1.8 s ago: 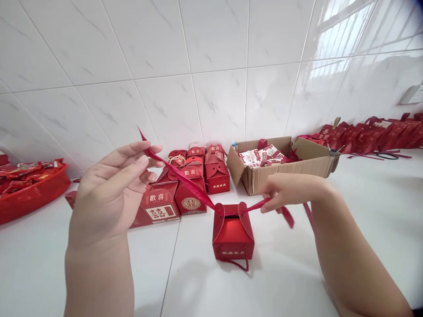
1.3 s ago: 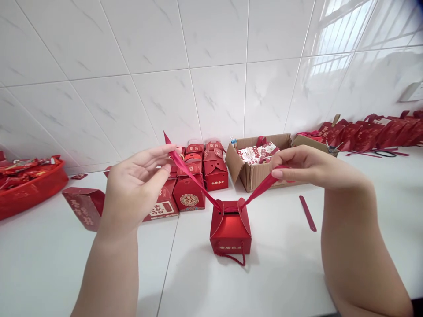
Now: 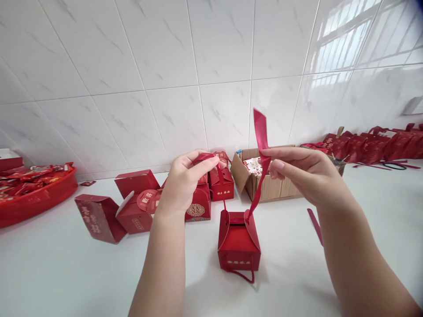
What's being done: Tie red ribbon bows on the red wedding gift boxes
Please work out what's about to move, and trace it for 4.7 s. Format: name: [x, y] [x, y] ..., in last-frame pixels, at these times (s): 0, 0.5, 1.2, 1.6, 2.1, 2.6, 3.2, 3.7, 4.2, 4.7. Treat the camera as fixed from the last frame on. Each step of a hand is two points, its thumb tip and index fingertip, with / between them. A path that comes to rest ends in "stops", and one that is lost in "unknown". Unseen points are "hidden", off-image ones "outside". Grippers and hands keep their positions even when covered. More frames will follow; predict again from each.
red satin ribbon: [243, 220] [236, 221] [238, 223] [238, 225] [231, 225] [232, 226] [232, 226] [233, 225] [235, 223] [243, 227]
left hand: [219, 158]/[223, 163] [228, 155]/[220, 156] [224, 160]/[225, 151] [223, 157]/[225, 152] [215, 157]/[217, 149] [215, 153]/[214, 145] [214, 153]/[213, 151] [209, 150]/[204, 148] [210, 149]/[207, 151] [217, 152]/[211, 149]
right hand: [273, 164]/[263, 153] [262, 164]/[256, 156] [265, 164]/[264, 147] [274, 160]/[272, 145] [264, 167]/[259, 152] [261, 171]/[255, 155] [260, 171]/[254, 156] [260, 170]/[255, 155] [275, 160]/[272, 146] [278, 157]/[277, 146]

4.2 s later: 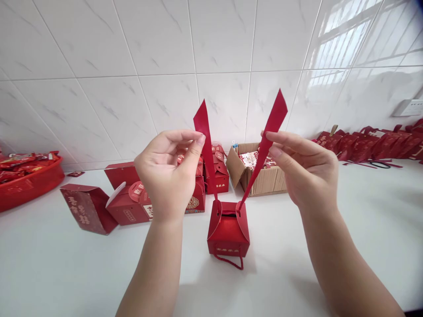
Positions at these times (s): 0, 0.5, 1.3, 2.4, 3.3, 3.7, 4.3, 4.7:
small red gift box with cord handle: [229, 230] [239, 236] [236, 239] stops
red satin ribbon: [229, 212] [236, 216] [244, 172] [241, 171] [236, 180] [237, 175] [242, 183] [239, 208]
left hand: [205, 137]/[202, 139] [212, 140]/[206, 136] [245, 161]/[226, 136] [250, 171]/[243, 165] [237, 175]/[225, 189] [235, 180]/[239, 179] [208, 174]/[209, 166] [170, 205]/[170, 198]
right hand: [271, 151]/[269, 136] [275, 148]/[274, 136] [252, 161]/[249, 144] [245, 158]/[238, 166] [249, 180]/[250, 193] [248, 174]/[248, 186] [274, 173]/[266, 175] [285, 205]/[279, 208]

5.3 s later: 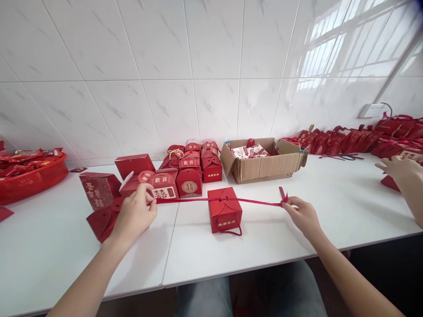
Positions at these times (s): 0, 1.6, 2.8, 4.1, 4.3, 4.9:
small red gift box with cord handle: [225, 210] [222, 198] [228, 213] stops
red satin ribbon: [223, 199] [224, 196] [237, 191] [232, 196] [227, 194] [234, 191]
left hand: [154, 201]/[155, 191] [209, 192]/[206, 188] [236, 188]/[234, 190] [220, 197]/[213, 205] [223, 192]/[211, 204] [237, 166]/[237, 164]
right hand: [283, 204]/[286, 211] [237, 221]/[234, 229] [241, 191]/[234, 191] [228, 190]/[230, 193] [228, 194]/[228, 197] [225, 196]/[231, 204]

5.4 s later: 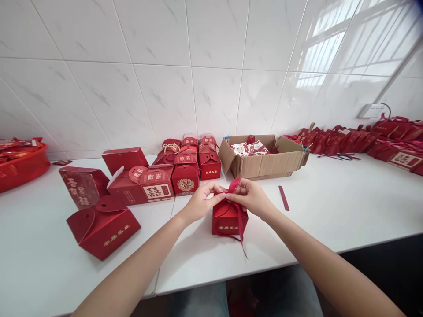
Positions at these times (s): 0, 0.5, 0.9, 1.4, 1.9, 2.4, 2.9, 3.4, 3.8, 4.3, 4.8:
red satin ribbon: [231, 192] [228, 193] [228, 196] [230, 199] [229, 199] [230, 198] [231, 198] [228, 201] [226, 202] [229, 205] [226, 202]
left hand: [227, 194]/[222, 197] [227, 200]/[222, 196] [230, 201]/[225, 198] [226, 199]/[227, 198] [224, 198]/[226, 200] [225, 197]/[226, 199] [230, 201]/[226, 202] [223, 201]/[225, 203] [219, 201]/[220, 202] [221, 201]/[224, 203] [212, 203]/[222, 198]
right hand: [225, 195]/[233, 194] [224, 196]/[235, 192] [225, 198]/[227, 198] [229, 200]/[225, 201] [230, 201]/[231, 204] [228, 196]/[239, 195] [228, 195]/[238, 196] [242, 190]/[236, 185] [241, 200]/[241, 203] [225, 192]/[227, 198] [235, 201]/[237, 198]

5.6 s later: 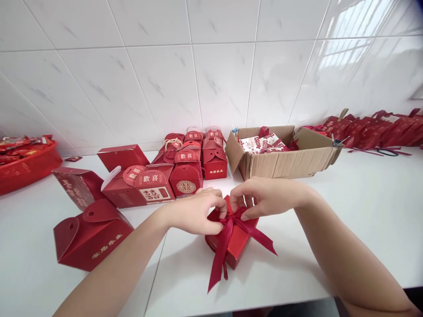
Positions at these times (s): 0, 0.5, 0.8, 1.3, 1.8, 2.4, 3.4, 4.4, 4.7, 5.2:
small red gift box with cord handle: [231, 232] [232, 231] [232, 231] [232, 231] [230, 231] [232, 232] [232, 231] [229, 229] [223, 211] [227, 210]
red satin ribbon: [231, 217] [235, 221] [235, 222] [237, 222] [237, 215] [240, 216] [241, 213] [236, 209] [231, 196] [228, 194]
left hand: [217, 225]/[219, 225] [226, 229]/[229, 222] [225, 222]/[225, 220] [234, 223]/[226, 219] [235, 221]/[217, 211] [244, 218]/[219, 208] [242, 220]/[218, 207] [235, 215]/[215, 203] [232, 196]/[215, 190] [229, 188]/[221, 195]
right hand: [246, 217]/[238, 216] [249, 214]/[235, 222] [250, 216]/[235, 224] [252, 212]/[235, 227] [246, 213]/[238, 214] [247, 212]/[251, 206] [250, 213]/[248, 209] [250, 210]/[253, 202] [249, 197]/[251, 196] [237, 195]/[245, 188]

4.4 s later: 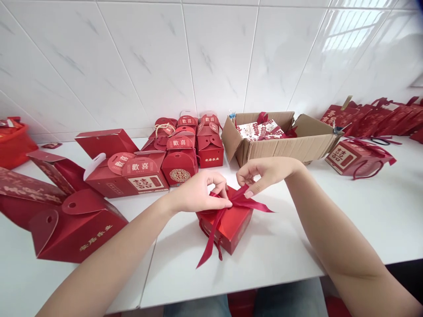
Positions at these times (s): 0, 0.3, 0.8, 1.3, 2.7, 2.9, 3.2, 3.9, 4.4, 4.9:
small red gift box with cord handle: [225, 220] [219, 201] [222, 201] [223, 200] [223, 199] [222, 199] [223, 200] [223, 201] [225, 201] [220, 201]
red satin ribbon: [232, 199] [227, 185] [224, 184] [223, 181] [223, 183] [223, 183] [223, 183] [229, 182] [230, 185] [223, 184]
left hand: [231, 206]/[210, 194] [228, 186]/[210, 180] [225, 177]/[216, 184] [223, 178]/[225, 182] [221, 173]/[213, 178] [220, 173]/[213, 179] [222, 172]/[210, 184] [235, 186]/[227, 186] [233, 188]/[225, 191] [215, 172]/[210, 174]
right hand: [247, 200]/[250, 192] [246, 186]/[248, 185] [233, 185]/[242, 178] [230, 188]/[246, 172] [229, 187]/[246, 171] [229, 185]/[245, 172] [230, 185]/[241, 179] [232, 176]/[245, 178] [237, 179]/[246, 179] [251, 157]/[240, 154]

